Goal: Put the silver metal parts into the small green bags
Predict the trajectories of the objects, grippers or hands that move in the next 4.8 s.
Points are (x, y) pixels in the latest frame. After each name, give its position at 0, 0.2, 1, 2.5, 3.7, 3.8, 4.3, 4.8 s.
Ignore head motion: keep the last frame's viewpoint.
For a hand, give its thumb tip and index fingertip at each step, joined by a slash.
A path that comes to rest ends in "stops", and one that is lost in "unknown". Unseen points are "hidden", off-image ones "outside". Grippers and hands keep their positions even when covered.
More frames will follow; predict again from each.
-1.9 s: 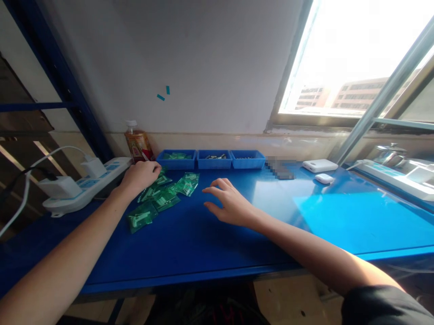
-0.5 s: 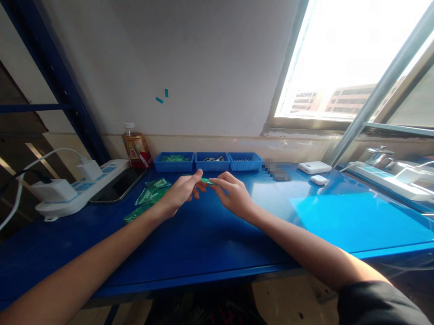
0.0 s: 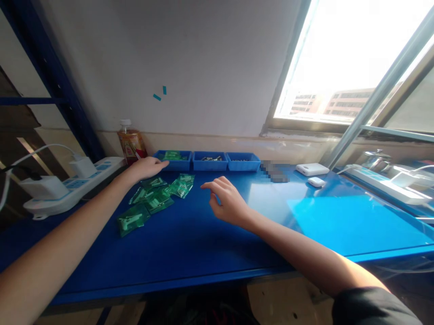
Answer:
small green bag: (155, 182) (155, 182) (210, 182) (201, 190) hidden hidden hidden hidden
small green bag: (184, 183) (184, 183) hidden hidden (188, 177) (190, 171) (209, 176) (208, 179)
left hand: (169, 163)/(162, 168) (159, 184)/(157, 174) (199, 192)/(202, 192) (197, 181)/(195, 187) (185, 178)/(182, 170) (186, 172)/(186, 163) (206, 179)/(208, 184) (204, 190)/(212, 186)
right hand: (213, 195)/(200, 188) (214, 198)/(200, 193) (211, 184)/(209, 183) (212, 182)/(210, 186) (201, 213)/(197, 203) (199, 203)/(198, 196) (215, 182)/(208, 178) (214, 176)/(207, 187)

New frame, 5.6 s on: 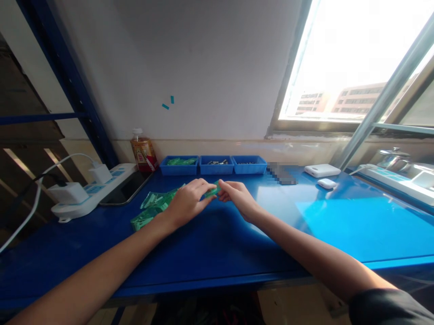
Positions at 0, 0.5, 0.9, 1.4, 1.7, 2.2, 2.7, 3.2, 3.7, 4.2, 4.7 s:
small green bag: (212, 191) (212, 171) (187, 159) hidden hidden hidden hidden hidden hidden hidden hidden
small green bag: (190, 193) (190, 193) (190, 193) (189, 187) (196, 182) (196, 184) (201, 183) (207, 186) (196, 182) hidden hidden
small green bag: (168, 198) (168, 198) (168, 198) hidden hidden hidden hidden hidden hidden (180, 196) (199, 186)
left hand: (215, 198)/(218, 190) (195, 160)/(191, 164) (181, 166)/(180, 169) (186, 189)/(183, 185) (189, 184)/(187, 184) (195, 183)/(192, 172) (197, 183)/(203, 190) (203, 198)/(205, 190) (194, 180)/(193, 185) (189, 193)/(183, 181) (202, 193)/(207, 172)
right hand: (219, 184)/(215, 192) (220, 171)/(214, 170) (192, 158)/(190, 148) (189, 195)/(187, 177) (199, 186)/(195, 181) (207, 194)/(199, 185) (209, 188)/(204, 181) (209, 182)/(209, 193) (207, 198)/(196, 187) (198, 215)/(197, 204) (204, 194)/(206, 184)

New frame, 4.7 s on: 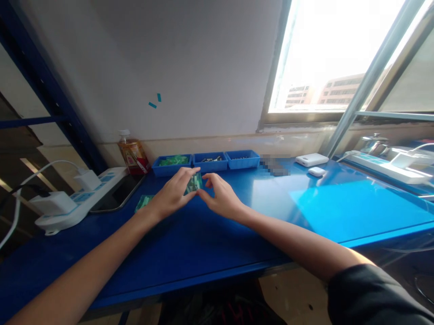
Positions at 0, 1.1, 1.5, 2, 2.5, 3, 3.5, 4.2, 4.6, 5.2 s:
small green bag: (194, 183) (214, 182) (205, 182) (209, 184) (204, 182) (205, 168) (174, 161) hidden hidden hidden
small green bag: (144, 202) (144, 202) (144, 202) (144, 202) (144, 202) (144, 202) (167, 193) (193, 183) (197, 182) (198, 181)
small green bag: (165, 207) (165, 207) (165, 207) (165, 207) (165, 207) (165, 208) (166, 208) (204, 202) stops
left hand: (198, 190)/(201, 169) (211, 199)/(217, 196) (199, 179)/(204, 184) (205, 184)/(210, 190) (202, 185)/(203, 190) (195, 194)/(196, 187) (168, 217)/(168, 198) (189, 189)/(196, 179) (192, 183)/(192, 183) (194, 187)/(192, 183)
right hand: (199, 191)/(201, 181) (217, 177)/(217, 186) (213, 193)/(205, 188) (215, 184)/(216, 192) (214, 190)/(207, 188) (207, 170)/(205, 174) (175, 169)/(177, 159) (199, 191)/(200, 182) (204, 186)/(204, 186) (200, 188)/(205, 182)

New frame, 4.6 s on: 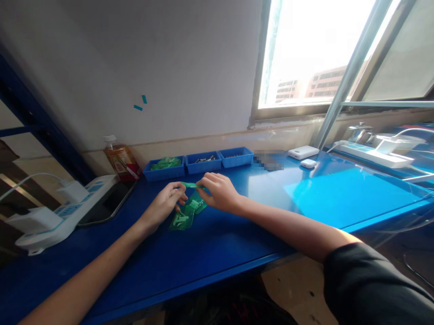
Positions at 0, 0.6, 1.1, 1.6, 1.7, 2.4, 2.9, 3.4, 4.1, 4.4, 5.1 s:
small green bag: (189, 185) (190, 184) (188, 185) (194, 187) (194, 185) (193, 183) (184, 186) (158, 153) hidden hidden hidden
small green bag: (181, 221) (181, 221) (181, 221) (181, 221) (181, 221) (181, 221) (181, 221) (181, 221) (185, 216) (183, 216) (180, 195)
left hand: (185, 186)/(186, 186) (187, 191)/(185, 186) (185, 190)/(182, 187) (184, 195)/(189, 197) (185, 194)/(188, 194) (185, 194)/(190, 187) (181, 185)/(180, 195) (152, 159)/(154, 153) (184, 213)/(184, 204) (184, 205)/(183, 201) (181, 196)/(179, 196)
right hand: (198, 188)/(198, 188) (194, 190)/(199, 184) (201, 188)/(206, 188) (195, 185)/(199, 195) (196, 186)/(198, 193) (194, 182)/(191, 191) (200, 194)/(186, 188) (197, 210)/(187, 214) (194, 207)/(193, 202) (193, 209)/(194, 202) (188, 201)/(187, 192)

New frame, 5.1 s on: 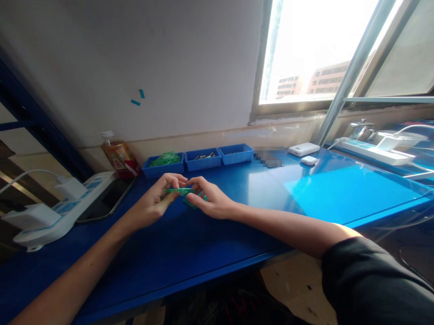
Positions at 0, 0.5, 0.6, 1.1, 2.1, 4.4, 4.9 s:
small green bag: (178, 191) (181, 190) (183, 193) (184, 194) (187, 184) (191, 188) (192, 189)
left hand: (180, 192)/(178, 193) (168, 202)/(169, 208) (170, 203)/(171, 209) (172, 204)/(172, 211) (174, 177)/(184, 191) unknown
right hand: (187, 198)/(186, 189) (187, 201)/(185, 184) (189, 199)/(185, 190) (191, 201)/(185, 199) (197, 187)/(185, 182) (198, 182)/(202, 191) (198, 183)/(203, 192)

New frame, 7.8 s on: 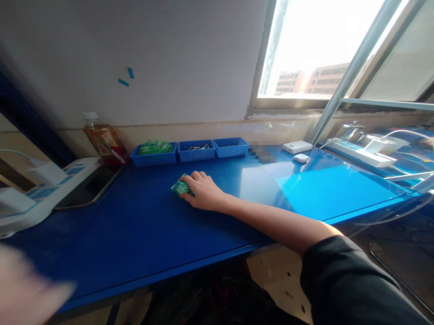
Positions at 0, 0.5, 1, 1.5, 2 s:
small green bag: (181, 187) (181, 182) (190, 174) (194, 173) (203, 176)
right hand: (182, 196)/(181, 180) (188, 188)/(180, 168) (202, 176)/(190, 178) (201, 170)/(201, 180) (205, 169)/(206, 179)

